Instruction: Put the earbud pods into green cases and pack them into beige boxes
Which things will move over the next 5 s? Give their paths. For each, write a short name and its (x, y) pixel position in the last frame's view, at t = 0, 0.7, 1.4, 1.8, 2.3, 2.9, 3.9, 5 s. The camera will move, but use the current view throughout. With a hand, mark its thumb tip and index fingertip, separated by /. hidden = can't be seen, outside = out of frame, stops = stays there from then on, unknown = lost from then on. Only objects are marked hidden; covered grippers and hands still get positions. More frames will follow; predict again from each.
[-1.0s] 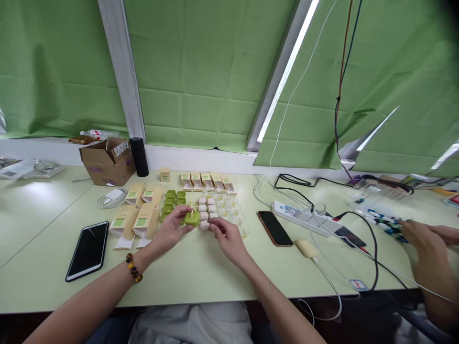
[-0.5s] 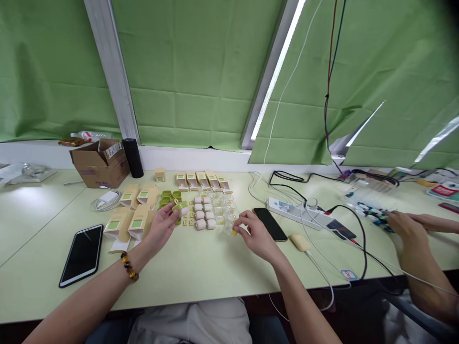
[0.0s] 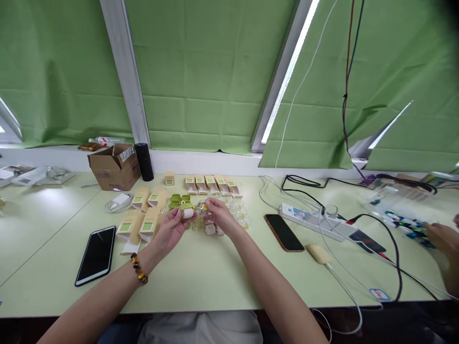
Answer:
clear plastic case shell: (204, 207) (202, 209) (211, 208) (206, 209) (205, 212) (196, 216) stops
left hand: (182, 211)/(184, 209) (182, 212)/(184, 210) (178, 209)/(179, 209) (178, 208)/(177, 206) (177, 208)/(176, 203) (179, 209)/(179, 205) (183, 213)/(184, 205) (185, 216)/(185, 205)
right hand: (205, 201)/(206, 207) (201, 214)/(199, 210) (221, 198)/(210, 210) (213, 204)/(208, 203) (199, 218)/(204, 203) (200, 212)/(197, 210) (198, 215)/(197, 215) (198, 215)/(197, 214)

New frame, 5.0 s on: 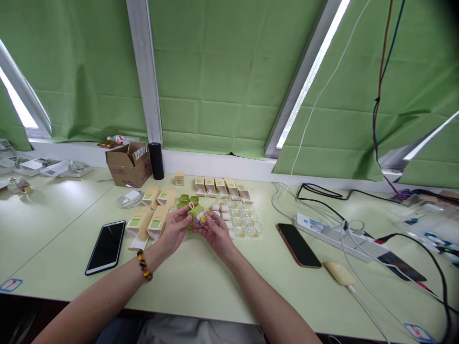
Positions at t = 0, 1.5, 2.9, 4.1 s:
green case lid: (191, 226) (201, 212) (209, 213) (205, 243)
white earbud pod: (200, 217) (201, 218) (213, 218) hidden
clear plastic case shell: (202, 220) (201, 220) (212, 220) (205, 250)
small yellow ring: (191, 205) hidden (204, 210) hidden
left hand: (193, 217)/(194, 206) (200, 220)/(197, 206) (193, 222)/(194, 213) (207, 253)/(211, 241)
right hand: (207, 217)/(205, 216) (204, 219)/(206, 207) (216, 214)/(209, 208) (226, 220)/(229, 207)

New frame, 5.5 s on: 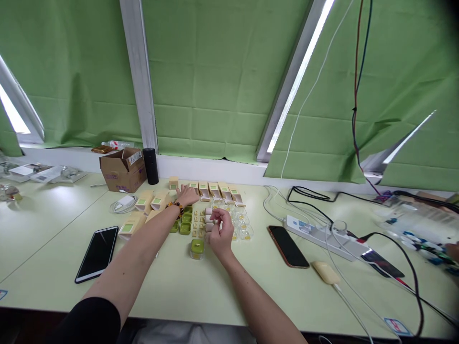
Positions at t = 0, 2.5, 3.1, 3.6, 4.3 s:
beige box with green label: (193, 189) (193, 206) (194, 208) (195, 208) (193, 212)
left hand: (196, 199)/(194, 198) (189, 218)/(191, 206) (190, 218)/(193, 209) (190, 222)/(194, 207) (190, 224)/(190, 210)

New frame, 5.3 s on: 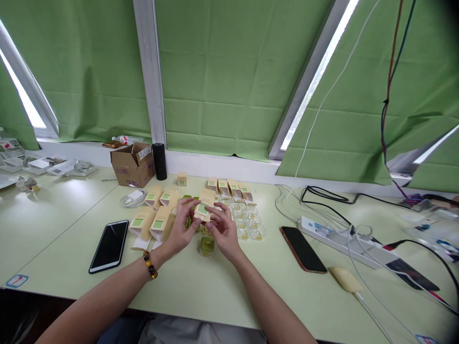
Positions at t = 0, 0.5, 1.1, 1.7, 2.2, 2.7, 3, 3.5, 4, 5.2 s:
green case lid: (207, 244) (207, 244) (207, 244) (207, 244) (207, 244) (207, 244) (207, 244) (208, 243) (225, 216) (211, 227)
clear plastic case shell: (207, 251) (207, 251) (207, 251) (207, 251) (207, 251) (207, 251) (206, 252) (207, 251) (220, 219) (205, 232)
small yellow ring: hidden hidden hidden hidden hidden hidden hidden hidden (230, 208) (217, 222)
beige box with green label: (204, 207) (205, 207) (204, 207) (206, 203) (201, 212) (191, 202) (187, 198) (195, 208) (203, 220) (203, 243)
left hand: (200, 218)/(200, 203) (201, 218)/(201, 204) (200, 218)/(200, 207) (202, 226)/(203, 211) (197, 215)/(193, 205) (192, 207)/(191, 198) (190, 203)/(185, 192) (193, 215)/(182, 194) (197, 230)/(200, 217) (195, 233)/(204, 227)
right hand: (207, 222)/(207, 207) (207, 222)/(207, 208) (208, 220)/(205, 210) (211, 218)/(226, 198) (204, 228)/(213, 208) (209, 228)/(204, 216) (205, 236)/(203, 227) (209, 252)/(207, 239) (228, 216)/(221, 209) (212, 232)/(207, 218)

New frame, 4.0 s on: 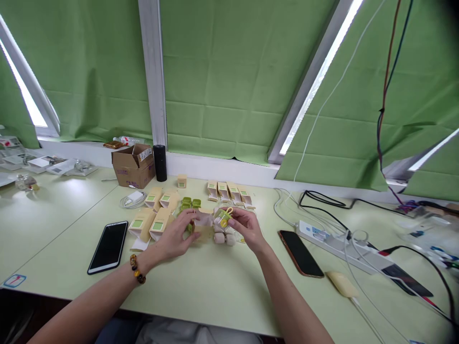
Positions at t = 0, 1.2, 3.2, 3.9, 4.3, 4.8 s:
green case lid: (225, 219) (211, 229) (200, 239) (200, 239) hidden hidden
clear plastic case shell: (219, 222) (204, 234) hidden hidden hidden hidden
small yellow ring: (229, 211) (216, 225) hidden hidden hidden hidden
beige box with green label: (202, 223) (203, 245) (200, 243) stops
left hand: (197, 232)/(200, 220) (195, 235)/(203, 230) (188, 232)/(202, 224) (194, 234)/(196, 223) (194, 234)/(195, 221) (191, 236)/(195, 232)
right hand: (228, 219)/(221, 212) (212, 234)/(207, 220) unknown

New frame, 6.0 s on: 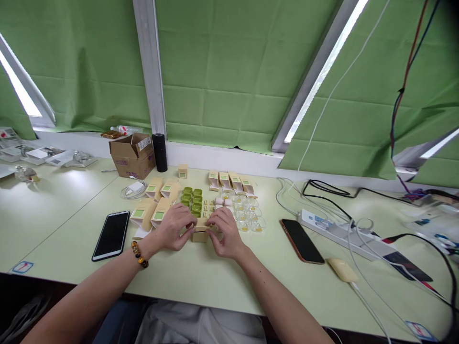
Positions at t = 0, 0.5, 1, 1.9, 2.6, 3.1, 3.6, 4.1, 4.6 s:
beige box with green label: (201, 231) (200, 231) (201, 230) (200, 230) (200, 230) (200, 231) (201, 231) (200, 231) (193, 200)
left hand: (193, 229)/(195, 229) (193, 230)/(193, 232) (190, 231)/(193, 234) (185, 221)/(189, 226) (186, 223)/(189, 228) (187, 224)/(190, 228) (198, 231)/(203, 222) (200, 235)/(202, 226) (196, 200)/(195, 189)
right hand: (208, 232)/(206, 229) (207, 232)/(207, 232) (212, 232)/(210, 236) (218, 227)/(215, 221) (218, 224)/(215, 224) (215, 222)/(210, 224) (216, 221)/(211, 221) stops

